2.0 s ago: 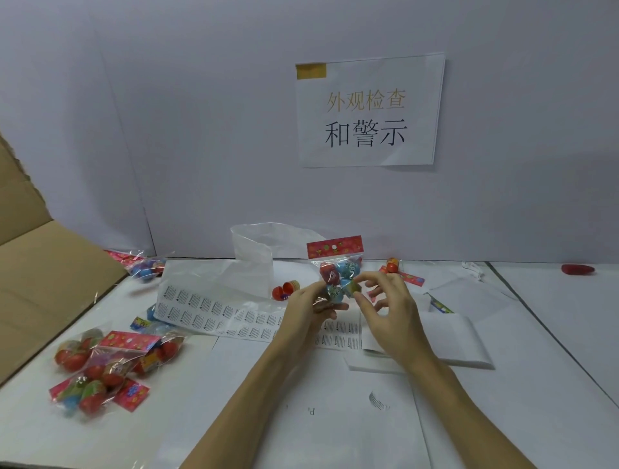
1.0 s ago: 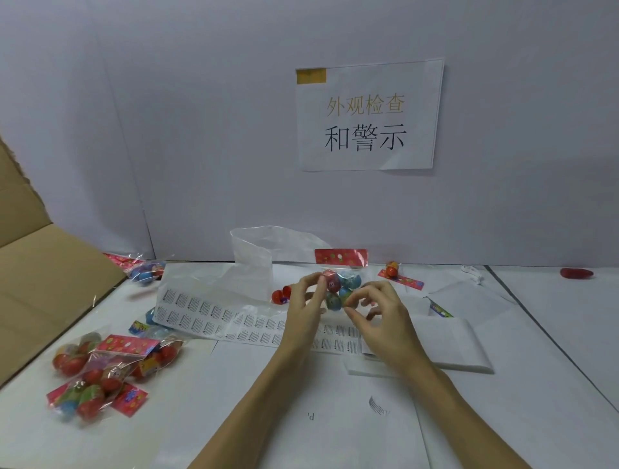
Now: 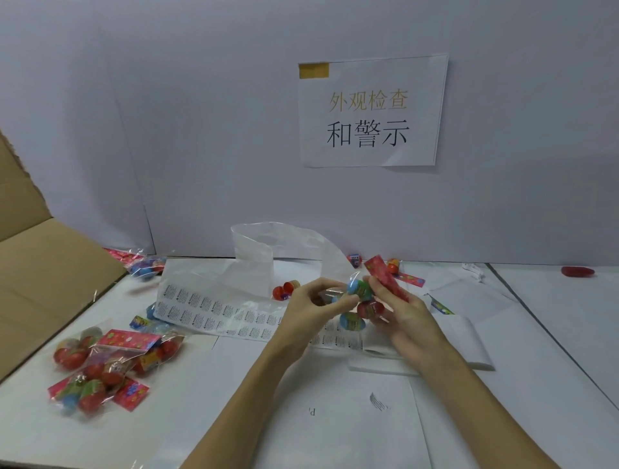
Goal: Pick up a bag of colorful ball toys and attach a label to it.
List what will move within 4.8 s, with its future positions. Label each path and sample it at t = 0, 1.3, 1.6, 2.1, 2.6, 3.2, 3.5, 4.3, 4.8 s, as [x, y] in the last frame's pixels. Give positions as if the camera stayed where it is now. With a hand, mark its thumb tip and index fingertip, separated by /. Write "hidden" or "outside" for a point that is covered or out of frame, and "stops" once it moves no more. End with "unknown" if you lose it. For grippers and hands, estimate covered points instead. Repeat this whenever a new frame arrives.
bag of mostly blue toy balls with red header: [364, 295] [345, 277] [314, 272] [336, 281] [335, 280] [344, 283] [347, 285] [343, 285] [219, 244]
long white strip of labels: [247, 320] [247, 320] [247, 320] [247, 320] [262, 324] [263, 328] [261, 330] [254, 332] [274, 344]
left hand: [357, 296]/[350, 292] [350, 290]/[343, 274] [323, 279]/[306, 268] [344, 306]/[352, 298] [355, 319]/[353, 295] [370, 323]/[356, 305] [366, 324]/[357, 311] [363, 318]/[357, 306] [248, 260]/[233, 248]
right hand: [371, 280]/[362, 279] [359, 293]/[359, 276] [351, 316]/[353, 282] [383, 315]/[365, 296] [366, 310]/[362, 300] [373, 304]/[363, 302] [373, 310]/[364, 310] [371, 310]/[366, 308] [371, 316]/[367, 317]

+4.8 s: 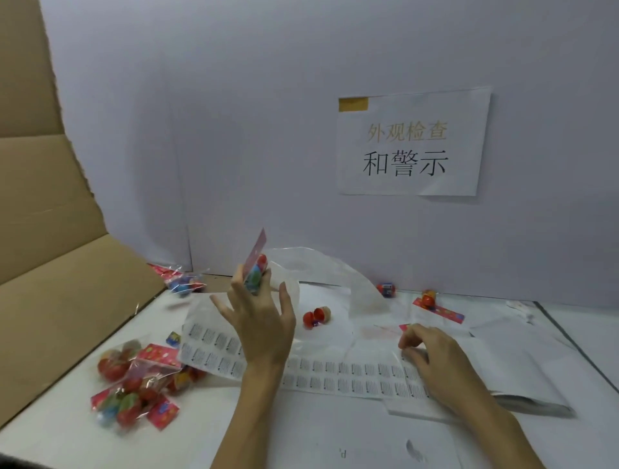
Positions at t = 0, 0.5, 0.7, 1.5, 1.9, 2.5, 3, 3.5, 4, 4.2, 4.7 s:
bag of mostly blue toy balls with red header: [255, 267] [356, 302] [356, 308] [364, 305] [366, 305] [368, 306] [371, 308] [371, 308] [380, 337] [378, 336] [381, 312]
long white strip of labels: [305, 373] [285, 363] stops
small white printed label: hidden hidden hidden [386, 324] [390, 325] [390, 326] [390, 330] [389, 328] [399, 331] [398, 333] hidden
left hand: [282, 284]/[268, 272] [386, 334]/[381, 317] [388, 349]/[386, 326] [380, 329]/[380, 296] [387, 322]/[382, 295] [391, 328]/[386, 299] [394, 330]/[385, 295] [393, 327]/[379, 288] [367, 305]/[364, 303] [361, 304]/[365, 309] [342, 291]/[343, 296]
right hand: [406, 352]/[402, 352] [406, 344]/[403, 342] [405, 342]/[403, 339] [396, 319]/[402, 302] [396, 321]/[401, 305] [392, 325]/[402, 311] [397, 321]/[388, 320] [395, 324]/[386, 319] [403, 317]/[394, 325] [410, 312]/[394, 317] [401, 321]/[392, 302]

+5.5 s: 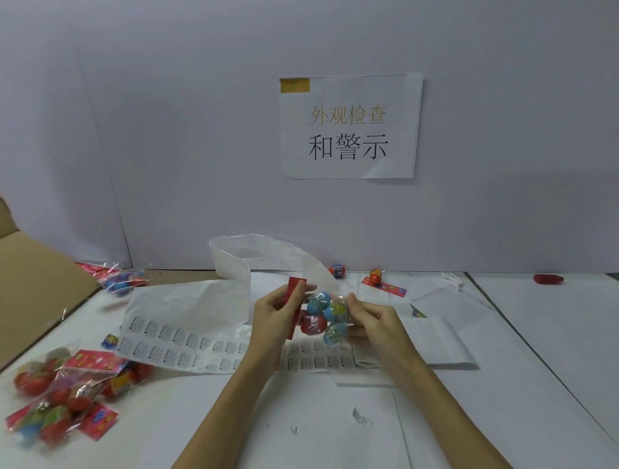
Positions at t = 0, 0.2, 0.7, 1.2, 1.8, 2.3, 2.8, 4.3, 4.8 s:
bag of mostly blue toy balls with red header: [319, 313] [321, 313] [326, 287] [326, 301] [345, 313] [319, 281] [338, 282] hidden hidden
long white strip of labels: [231, 352] [231, 352] [231, 352] [231, 352] [231, 352] [231, 352] [231, 352] [231, 352] [252, 325]
small white printed label: hidden hidden hidden [333, 325] [327, 333] [329, 300] hidden hidden hidden
left hand: [302, 282]/[313, 285] [301, 283]/[311, 284] [307, 281]/[314, 278] [332, 299]/[333, 295] [323, 293]/[332, 298] [310, 290]/[313, 288] [328, 297]/[334, 289] [320, 314]/[321, 316] [162, 293]/[129, 290]
right hand: [348, 295]/[331, 304] [348, 293]/[330, 307] [334, 310]/[334, 275] [351, 287]/[358, 277] [362, 284]/[355, 286] [340, 302]/[345, 297] [339, 299]/[332, 294] [354, 309]/[345, 321] [334, 327]/[328, 317]

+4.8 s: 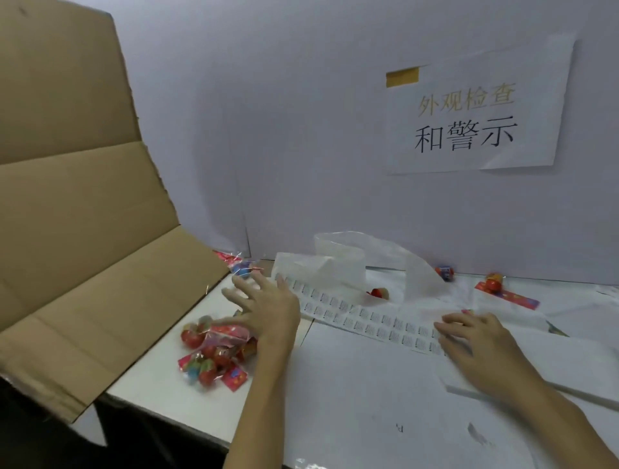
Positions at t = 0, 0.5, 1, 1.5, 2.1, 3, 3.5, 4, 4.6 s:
bag of multicolored toy balls with red header: [215, 354] [255, 305] [257, 299] [328, 249] [436, 291] [432, 288] [438, 314] [440, 321] [441, 336]
bag of red, yellow and blue toy balls: [246, 352] [258, 328] [281, 318] stops
long white strip of labels: [356, 317] [359, 313] [353, 312] [373, 320] [349, 312] stops
left hand: [278, 280]/[253, 275] [304, 290]/[299, 288] [263, 303]/[252, 295] [317, 257]/[315, 245] [412, 297]/[414, 282] [390, 272]/[404, 281] [435, 306]/[413, 277] [405, 287]/[416, 295] [424, 297]/[423, 302]
right hand: [442, 332]/[434, 320] [443, 335]/[436, 320] [443, 333]/[435, 319] [442, 330]/[432, 318] [454, 305]/[448, 297] [457, 308]/[446, 284] [470, 294]/[455, 295] [472, 293]/[448, 304] [459, 299]/[441, 312]

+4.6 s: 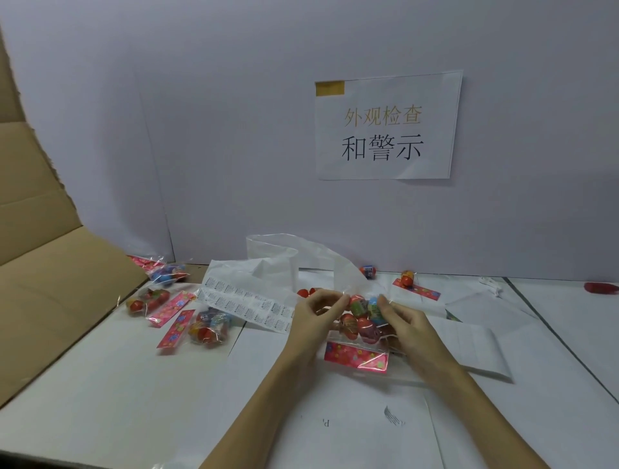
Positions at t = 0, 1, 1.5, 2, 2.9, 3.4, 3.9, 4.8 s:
bag of multicolored toy balls with red header: [361, 331] [355, 300] [353, 310] [358, 294] [367, 313] [375, 314] [352, 293] [336, 293]
long white strip of labels: [279, 313] [279, 313] [279, 313] [279, 313] [279, 313] [279, 313] [279, 313] [292, 320]
left hand: [349, 295]/[348, 301] [343, 286]/[321, 275] [337, 287]/[335, 289] [352, 302]/[346, 282] [368, 308]/[368, 303] [360, 297]/[374, 309] [352, 296]/[341, 286] [360, 335]/[352, 304]
right hand: [378, 295]/[363, 308] [365, 316]/[363, 291] [381, 298]/[360, 301] [378, 308]/[369, 296] [388, 289]/[377, 284] [389, 294]/[384, 285] [388, 295]/[379, 289] [428, 334]/[405, 322]

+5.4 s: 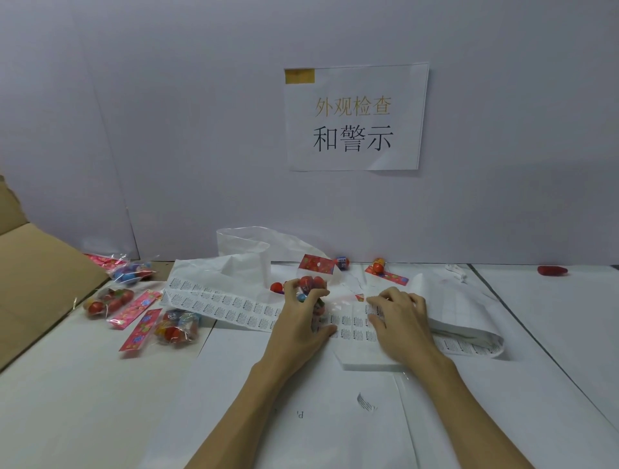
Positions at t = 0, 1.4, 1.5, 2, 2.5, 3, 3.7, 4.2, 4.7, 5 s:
bag of multicolored toy balls with red header: [311, 281] [345, 287] [345, 288] [345, 288] [343, 287] [343, 287] [321, 263] [336, 264] stops
long white strip of labels: [265, 314] [272, 324] stops
small white printed label: hidden hidden hidden hidden hidden hidden [379, 277] [354, 284] stops
left hand: [336, 326]/[327, 293] [354, 308]/[353, 306] [353, 308]/[353, 305] [357, 305]/[357, 301] [354, 302]/[355, 302] [356, 301]/[355, 304] [334, 275]/[337, 261] [340, 277]/[342, 254] [342, 275]/[339, 253] [352, 276]/[340, 249]
right hand: [369, 308]/[367, 292] [379, 306]/[366, 306] [377, 306]/[362, 301] [378, 313]/[362, 308] [378, 309]/[362, 303] [363, 315]/[359, 312] [384, 278]/[384, 269] [362, 281]/[378, 261] [364, 280]/[382, 264] [365, 281]/[378, 267]

